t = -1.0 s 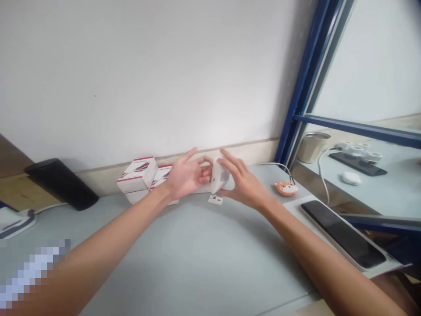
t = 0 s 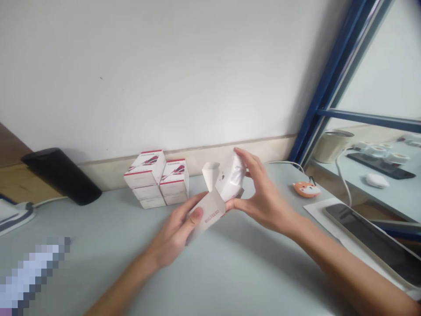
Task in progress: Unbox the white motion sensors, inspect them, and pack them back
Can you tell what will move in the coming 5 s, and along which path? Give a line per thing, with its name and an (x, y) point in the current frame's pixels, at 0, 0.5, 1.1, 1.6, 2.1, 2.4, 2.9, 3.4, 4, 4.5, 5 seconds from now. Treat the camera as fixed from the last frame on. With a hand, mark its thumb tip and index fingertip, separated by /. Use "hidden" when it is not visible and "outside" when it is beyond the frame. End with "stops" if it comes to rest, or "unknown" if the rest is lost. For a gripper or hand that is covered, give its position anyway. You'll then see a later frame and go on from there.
white motion sensor: (230, 176) hidden hidden (196, 200) (198, 210) (195, 209) (193, 207) (198, 206) (197, 202) hidden hidden
white and red sensor box: (209, 211) (203, 209) (197, 208) (200, 213) (200, 214) (198, 214) (199, 211) (203, 209) (201, 211) (204, 212) (199, 208)
small white mounting plate: (233, 202) (233, 202) (233, 202) (233, 202) hidden hidden hidden (240, 197) (236, 169) (202, 193) hidden
small white bracket joint: (237, 191) (238, 191) (238, 190) (230, 195) (216, 202) (210, 204) hidden hidden hidden hidden hidden
right hand: (223, 201)/(235, 149) (214, 217)/(205, 188) (239, 192)/(235, 192) (229, 192)/(221, 179) (232, 199)/(218, 209) (219, 199)/(206, 197) (227, 203)/(194, 198) (237, 199)/(231, 195) (236, 171)/(236, 166) (216, 189)/(211, 186) (201, 224)/(194, 218)

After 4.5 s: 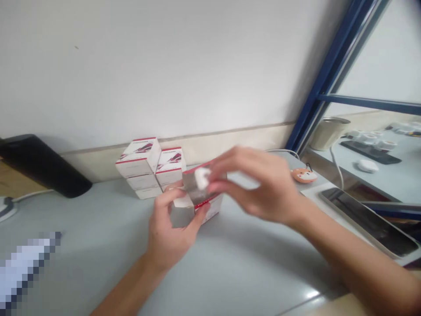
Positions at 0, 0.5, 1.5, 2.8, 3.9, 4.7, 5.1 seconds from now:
white and red sensor box: (205, 198) (200, 194) (198, 204) (158, 147) (263, 133) (263, 136) (263, 136)
white and red sensor box: (138, 157) (138, 157) (138, 157) (138, 157) (239, 139) stops
white and red sensor box: (142, 180) (142, 180) (142, 180) (142, 180) (241, 159) stops
white and red sensor box: (147, 192) (147, 192) (147, 192) (147, 192) (244, 171) stops
white and red sensor box: (170, 165) (170, 165) (170, 165) (170, 165) (261, 155) stops
white and red sensor box: (172, 186) (172, 186) (172, 186) (172, 186) (259, 167) stops
left hand: (201, 205)/(185, 195) (202, 207)/(187, 196) (195, 200)/(185, 178) (110, 171)/(115, 160) (254, 155)/(224, 142) (246, 155)/(226, 143) unknown
right hand: (219, 172)/(213, 170) (204, 209)/(195, 204) (209, 188)/(205, 185) (183, 171)/(159, 148) (279, 135)/(262, 137) (282, 136)/(264, 138) (283, 135)/(265, 140)

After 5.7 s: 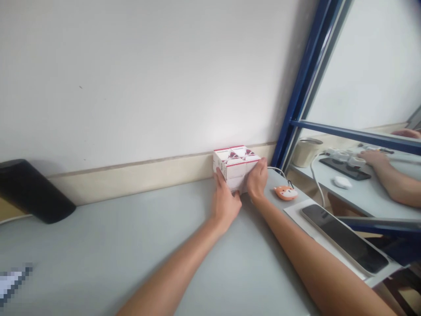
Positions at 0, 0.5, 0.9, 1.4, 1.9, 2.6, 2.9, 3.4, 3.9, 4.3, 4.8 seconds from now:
white and red sensor box: (229, 162) (229, 160) (231, 160) (230, 160) (230, 160) (182, 166) (187, 189) (183, 210) (184, 209) (176, 209) (177, 208)
white and red sensor box: (232, 182) (231, 180) (232, 179) (232, 178) (232, 179) (226, 173) stops
left hand: (235, 192)/(217, 169) (233, 186)/(217, 167) stops
right hand: (264, 160)/(253, 163) (265, 159)/(254, 161) (269, 160)/(257, 165) (267, 160)/(257, 166) (263, 158)/(253, 157) (233, 166)/(226, 160) (207, 180)/(200, 184) (195, 201)/(189, 200) (215, 186)/(210, 182) (203, 197)/(186, 201) (204, 204)/(195, 208)

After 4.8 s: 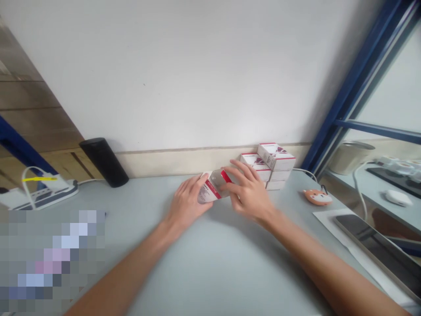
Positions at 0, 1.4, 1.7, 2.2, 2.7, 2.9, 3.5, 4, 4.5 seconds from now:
white and red sensor box: (208, 189) (210, 192) (208, 187) (196, 182) (182, 185) stops
white motion sensor: hidden hidden (222, 182) (225, 172) (226, 177) (224, 177) (219, 181) (221, 188) (204, 175)
clear plastic bag: hidden hidden (225, 182) (229, 171) (229, 176) (228, 176) (225, 177) (242, 168) (217, 185)
left hand: (206, 197)/(208, 176) (207, 197)/(213, 180) (206, 193)/(207, 173) (198, 191)/(197, 167) (189, 195)/(201, 172) (195, 193)/(204, 175) (205, 186)/(214, 186) (212, 192)/(216, 189) (204, 184)/(197, 179)
right hand: (232, 189)/(223, 191) (224, 186)/(220, 189) (232, 179)/(226, 181) (242, 169)/(243, 173) (234, 171)/(244, 164) (237, 170)/(241, 165) (230, 173)/(233, 163) (251, 163)/(257, 152) (222, 198)/(217, 184)

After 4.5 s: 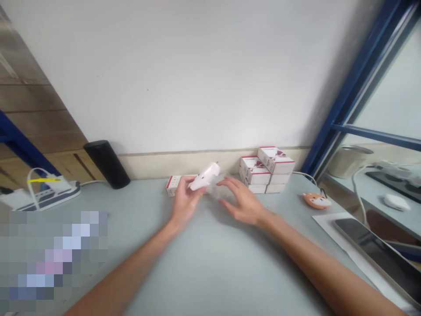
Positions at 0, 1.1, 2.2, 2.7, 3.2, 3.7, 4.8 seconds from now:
white motion sensor: (205, 177) (213, 190) (218, 197) (216, 206) (217, 209) (216, 209) (212, 193)
left hand: (205, 186)/(198, 181) (208, 190)/(219, 185) (212, 196)/(223, 204) (209, 198)/(220, 208) (209, 199)/(223, 212) (208, 200)/(224, 213) (204, 191)/(218, 193)
right hand: (223, 200)/(217, 186) (225, 183)/(224, 174) (245, 163)/(244, 173) (296, 137)/(289, 149) (302, 137)/(297, 149) (289, 147)/(292, 137) (225, 189)/(223, 175)

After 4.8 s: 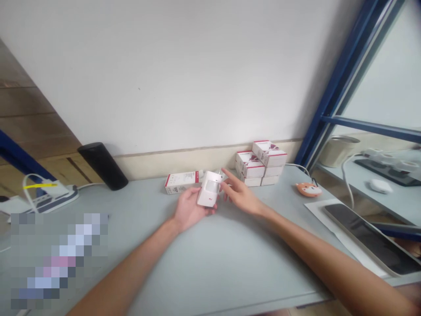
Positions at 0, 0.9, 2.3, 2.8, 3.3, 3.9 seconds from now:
white motion sensor: (209, 189) (212, 186) (217, 197) (215, 194) (219, 188) (218, 188)
clear plastic bag: hidden hidden (238, 164) (233, 166) (228, 165) (217, 185)
left hand: (202, 188)/(215, 189) (213, 192)/(212, 177) (208, 190)/(223, 198) (207, 187)/(221, 186) (214, 188)/(216, 187) (220, 201)/(218, 188)
right hand: (221, 185)/(219, 171) (219, 189)/(218, 174) (253, 160)/(250, 158) (250, 154)/(241, 158) (221, 181)/(218, 176) (218, 203)/(215, 186)

